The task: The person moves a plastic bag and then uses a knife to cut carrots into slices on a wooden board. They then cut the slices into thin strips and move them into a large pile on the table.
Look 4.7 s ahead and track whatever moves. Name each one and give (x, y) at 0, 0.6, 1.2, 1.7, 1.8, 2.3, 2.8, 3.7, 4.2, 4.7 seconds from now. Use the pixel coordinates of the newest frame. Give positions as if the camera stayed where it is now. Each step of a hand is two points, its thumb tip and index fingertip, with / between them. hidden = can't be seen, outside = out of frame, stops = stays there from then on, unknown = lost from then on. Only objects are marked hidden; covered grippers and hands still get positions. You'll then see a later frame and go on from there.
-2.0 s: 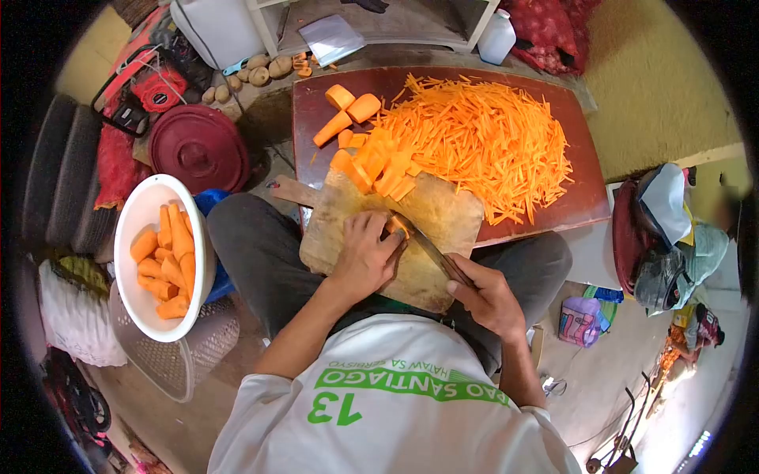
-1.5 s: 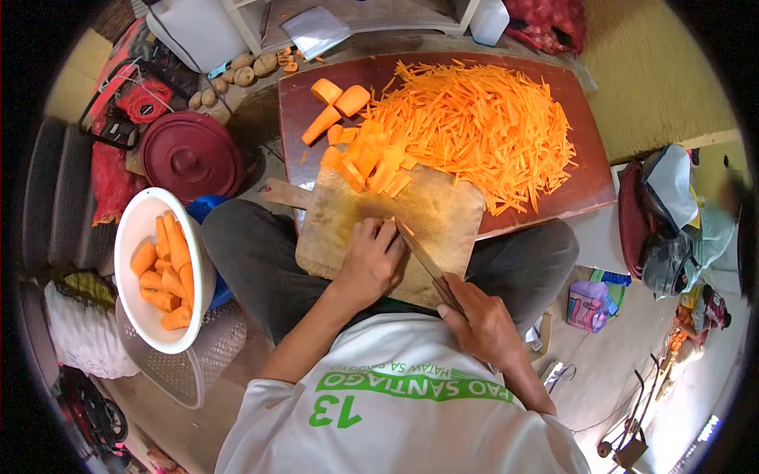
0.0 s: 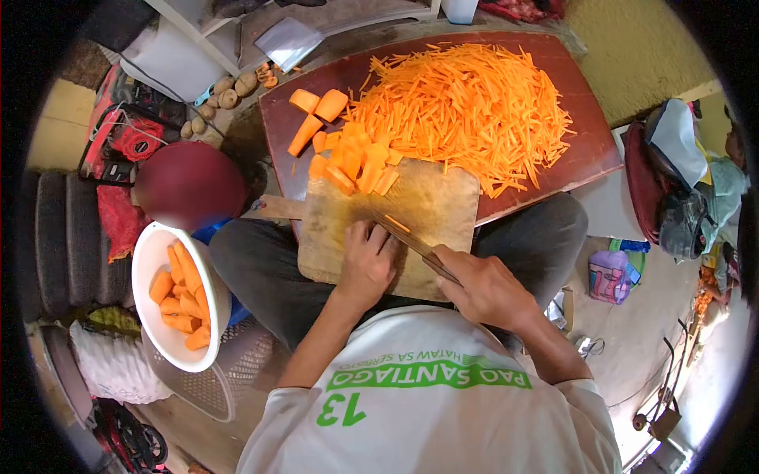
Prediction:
cleaver knife with wooden handle: (417, 245) (412, 242) (416, 250) (403, 243) (411, 248) (408, 252) (401, 245) (410, 262) (417, 261) (431, 242)
left hand: (393, 257)/(400, 232) (388, 257)/(395, 231) (389, 257)/(388, 233) (387, 260)/(384, 232) (386, 257)/(383, 231) (380, 253)/(380, 235) (380, 252)/(380, 234) (363, 233)/(363, 222) (393, 228)/(399, 197) (371, 202)/(362, 185)
right hand: (442, 284)/(439, 253) (439, 283)/(433, 253) (440, 282)/(431, 252) (434, 278)/(425, 251) (437, 282)/(428, 250) (436, 284)/(426, 257) (429, 272)/(420, 251) (444, 302)/(439, 271) (442, 298)/(429, 271) (464, 277)/(455, 250)

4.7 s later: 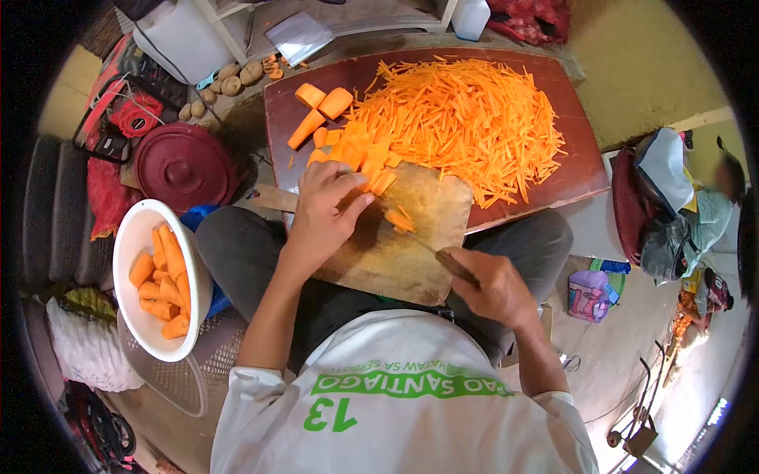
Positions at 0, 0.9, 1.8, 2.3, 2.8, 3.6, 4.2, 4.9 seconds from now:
cleaver knife with wooden handle: (425, 244) (505, 135) (468, 197) (439, 209) (438, 208) (424, 235) (433, 243) (422, 242)
stack of carrot slices: (400, 220) (519, 157) hidden hidden hidden hidden hidden hidden
stack of carrot slices: (383, 182) (383, 182) (383, 182) (383, 181) (380, 185) (393, 221) stops
left hand: (369, 199)/(362, 182) (375, 210)/(371, 197) (406, 123)/(410, 97) (362, 182)/(383, 165) (371, 195)/(380, 180) (391, 243)/(393, 224) (394, 237)/(393, 216) (392, 247)/(396, 221)
right hand: (454, 280)/(447, 253) (529, 148)/(518, 135) (486, 238)/(489, 208) (457, 248)/(456, 220) (454, 248)/(456, 220) (444, 275)/(443, 245) (453, 284)/(453, 252) (445, 286)/(447, 252)

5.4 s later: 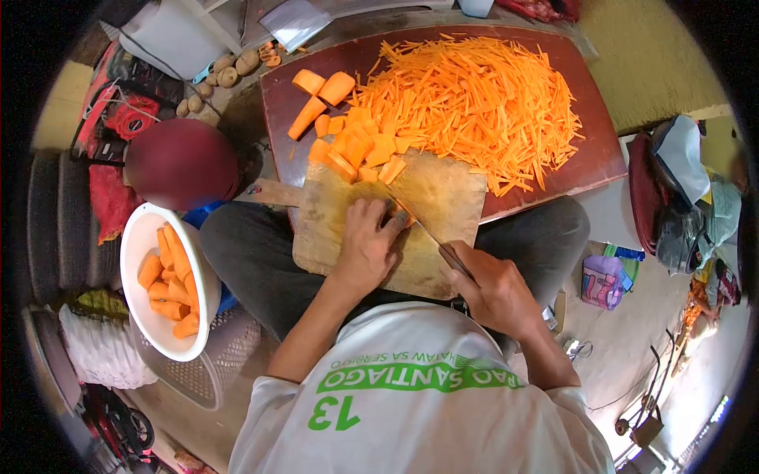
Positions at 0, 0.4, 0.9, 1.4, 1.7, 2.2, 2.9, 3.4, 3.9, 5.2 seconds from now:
cleaver knife with wooden handle: (431, 236) (428, 238) (425, 239) (413, 230) (414, 228) (416, 234) (414, 232) (415, 236) (411, 232) (450, 248)
left hand: (393, 248)/(404, 215) (395, 244)/(407, 215) (391, 245)/(400, 218) (388, 247)/(398, 218) (388, 242)/(395, 218) (390, 236)/(393, 220) (391, 237)/(392, 220) (390, 239)/(391, 220) (392, 241)/(391, 223) (396, 219)/(406, 210)
right hand: (451, 278)/(454, 249) (448, 283)/(450, 253) (446, 276)/(444, 248) (431, 272)/(435, 243) (438, 271)/(436, 242) (442, 274)/(436, 248) (440, 272)/(433, 243) (438, 271)/(433, 246) (435, 267)/(430, 243) (487, 246)/(463, 251)

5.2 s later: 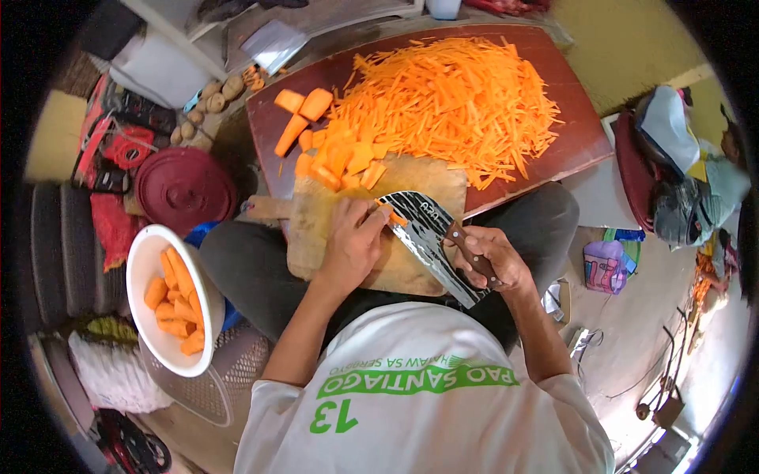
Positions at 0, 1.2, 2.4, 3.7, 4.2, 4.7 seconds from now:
cleaver knife with wooden handle: (434, 243) (547, 161) (474, 172) (456, 214) (451, 211) (443, 219)
stack of carrot slices: (374, 174) hidden hidden hidden (406, 208) (411, 210)
left hand: (380, 220)/(387, 210) (489, 111)/(494, 94) (366, 179)/(382, 161) (364, 199)/(387, 187) (404, 213)/(399, 202) (411, 222)/(406, 211)
right hand: (469, 237)/(448, 245) (578, 180)/(552, 169) (492, 207)/(495, 183) (474, 245)/(467, 224) (470, 247)/(464, 227) (461, 253)/(454, 230)

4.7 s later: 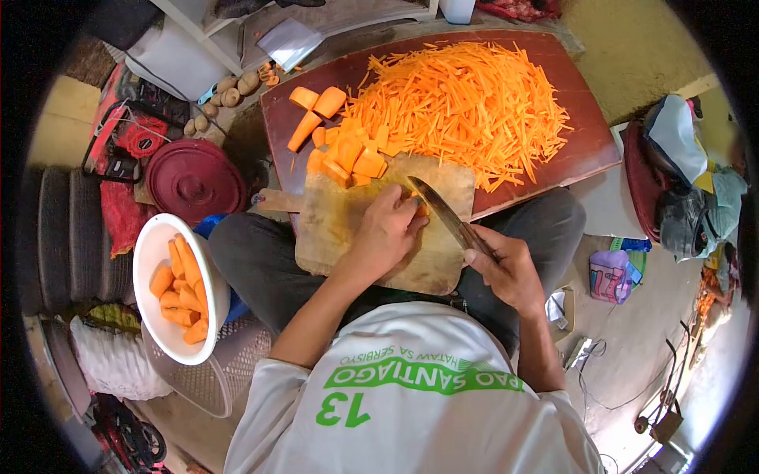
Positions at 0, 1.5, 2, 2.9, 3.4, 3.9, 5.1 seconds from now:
cleaver knife with wooden handle: (451, 218) (432, 216) (438, 226) (428, 217) (426, 219) (430, 225) (438, 219)
left hand: (419, 221)/(415, 210) (412, 229)/(420, 206) (409, 230)/(416, 208) (403, 235)/(408, 206) (402, 232)/(407, 206) (401, 231)/(405, 206) (396, 218)/(397, 206)
right hand: (467, 253)/(461, 230) (451, 257)/(452, 224) (452, 265)/(454, 233) (448, 256)/(449, 227) (447, 252)/(447, 228) (448, 262)/(447, 235) (456, 261)/(455, 237)

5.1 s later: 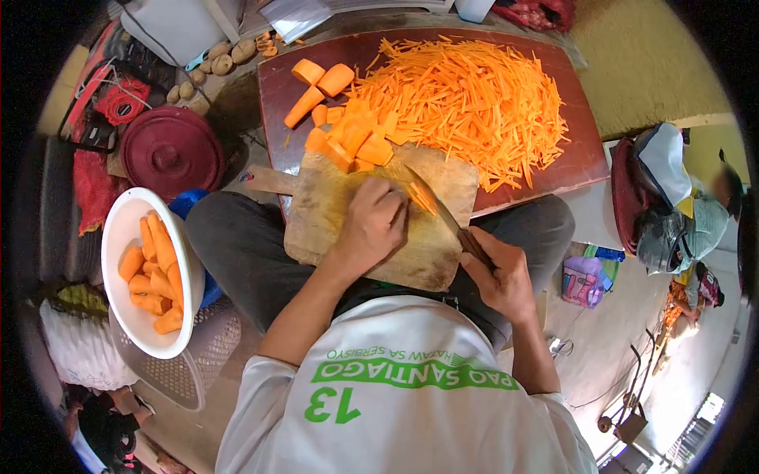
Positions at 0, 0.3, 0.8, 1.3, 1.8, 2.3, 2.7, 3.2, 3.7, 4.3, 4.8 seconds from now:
cleaver knife with wooden handle: (447, 216) (437, 228) (510, 137) (475, 176) (495, 174) (483, 170) (463, 198) (458, 204) (462, 211) (464, 205) (461, 231)
stack of carrot slices: hidden hidden hidden hidden hidden hidden (381, 149) (400, 161) (402, 174) (411, 176) (421, 189)
left hand: (400, 210)/(403, 198) (388, 190)/(388, 182) (410, 208)/(411, 204) (454, 150)/(452, 120) (466, 151)/(470, 115) (425, 106)/(435, 85) (376, 163)/(387, 131) (392, 178)/(401, 149) (392, 202)/(398, 174) (405, 205)/(413, 187) (407, 226)/(416, 200)
right hand: (463, 261)/(463, 236) (465, 270)/(464, 243) (526, 173)/(524, 158) (492, 220)/(496, 192) (501, 209)/(498, 183) (497, 217)/(498, 188) (480, 243)/(481, 213) (473, 248)/(475, 218) (478, 254)/(481, 226) (480, 248)/(483, 221) (477, 271)/(482, 236)

